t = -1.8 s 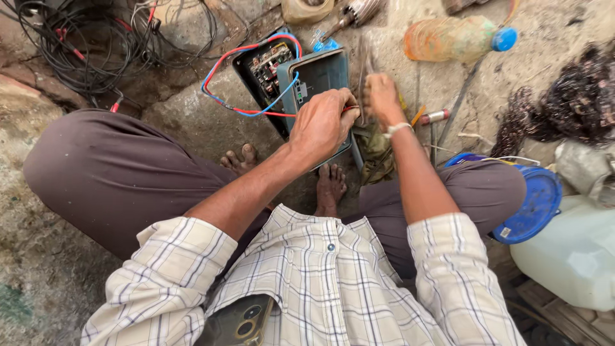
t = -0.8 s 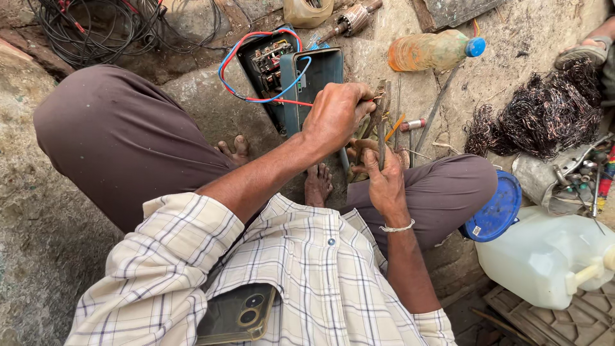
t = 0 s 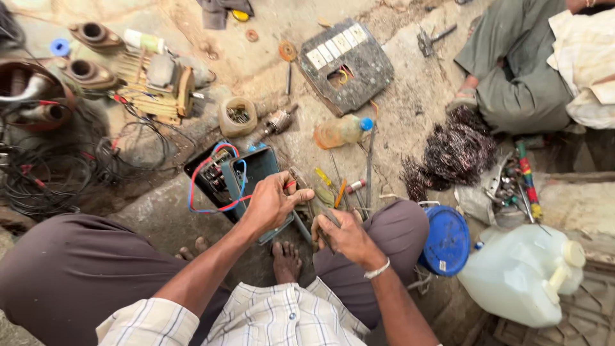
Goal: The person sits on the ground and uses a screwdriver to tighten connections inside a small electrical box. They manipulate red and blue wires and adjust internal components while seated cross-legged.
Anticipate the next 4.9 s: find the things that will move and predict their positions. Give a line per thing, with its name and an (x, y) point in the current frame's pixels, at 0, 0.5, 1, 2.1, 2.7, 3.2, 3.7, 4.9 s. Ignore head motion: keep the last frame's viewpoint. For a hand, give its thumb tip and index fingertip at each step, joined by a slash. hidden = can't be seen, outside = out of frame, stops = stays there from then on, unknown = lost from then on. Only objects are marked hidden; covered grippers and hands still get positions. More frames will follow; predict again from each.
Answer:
red and blue wires: (207, 210) (203, 209) (199, 219) (190, 224) (196, 178) (202, 165) (196, 212) (180, 177)
metal pliers: (313, 200) (364, 191) (358, 204) (345, 204) (330, 199) (337, 192) (339, 211) (320, 189)
left hand: (311, 196)/(283, 198) (308, 198)/(290, 195) (300, 193)/(298, 189) (303, 202)/(295, 200) (291, 204)/(299, 198) (304, 197)/(303, 194) (309, 201)/(309, 205) (299, 184)/(292, 177)
right hand: (320, 219)/(317, 234) (339, 212)/(335, 203) (341, 198)/(337, 204) (322, 193)/(326, 193) (311, 194)/(314, 199) (323, 184)/(320, 193) (316, 199)/(319, 193) (312, 219)/(311, 218)

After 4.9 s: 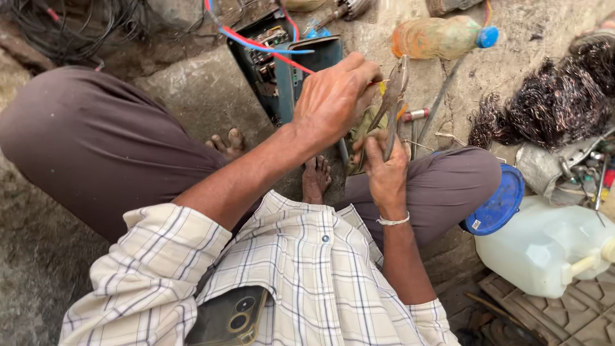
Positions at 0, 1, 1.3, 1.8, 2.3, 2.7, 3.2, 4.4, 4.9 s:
red and blue wires: (229, 34) (259, 26) (259, 24) outside outside outside outside (240, 16) (293, 0)
metal pliers: (392, 104) (380, 102) (386, 105) (364, 112) (355, 92) (387, 89) (376, 71) (403, 68) (403, 68)
left hand: (376, 89)/(371, 77) (370, 91)/(365, 86) (376, 95)/(370, 85) (370, 86)/(368, 78) (355, 67)/(355, 62) (369, 66)/(370, 52) (366, 64)/(373, 48) (347, 72)/(338, 78) (333, 71)/(331, 62)
right hand: (370, 137)/(367, 135) (364, 140)/(359, 130) (367, 140)/(378, 124) (349, 127)/(355, 123) (342, 111)/(350, 105) (376, 98)/(388, 101) (366, 79)/(386, 76) (359, 75)/(364, 76) (364, 67)/(358, 85)

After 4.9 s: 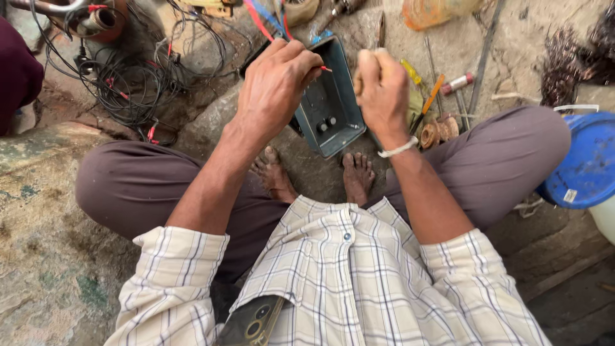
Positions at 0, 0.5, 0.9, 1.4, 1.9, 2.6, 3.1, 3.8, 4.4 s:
red and blue wires: (259, 19) (290, 35) (330, 32) (303, 28) (292, 26) (277, 1) outside outside (186, 25)
blue-grey electrical box cover: (329, 98) (329, 98) (329, 98) (329, 98) (329, 98) (310, 104) (307, 84) (376, 16) (323, 57)
left hand: (319, 70)/(316, 61) (319, 43)/(310, 45) (319, 24)/(318, 45) (315, 47)/(311, 46) (305, 39)/(303, 40) (301, 30)/(296, 32) (265, 7)/(268, 1) (244, 26)/outside (249, 38)/(234, 14)
right hand: (354, 55)/(355, 74) (339, 50)/(339, 48) (342, 44)/(338, 48) (318, 53)/(314, 56) (417, 65)/(421, 51) (357, 64)/(361, 64) (385, 40)/(406, 28) outside outside

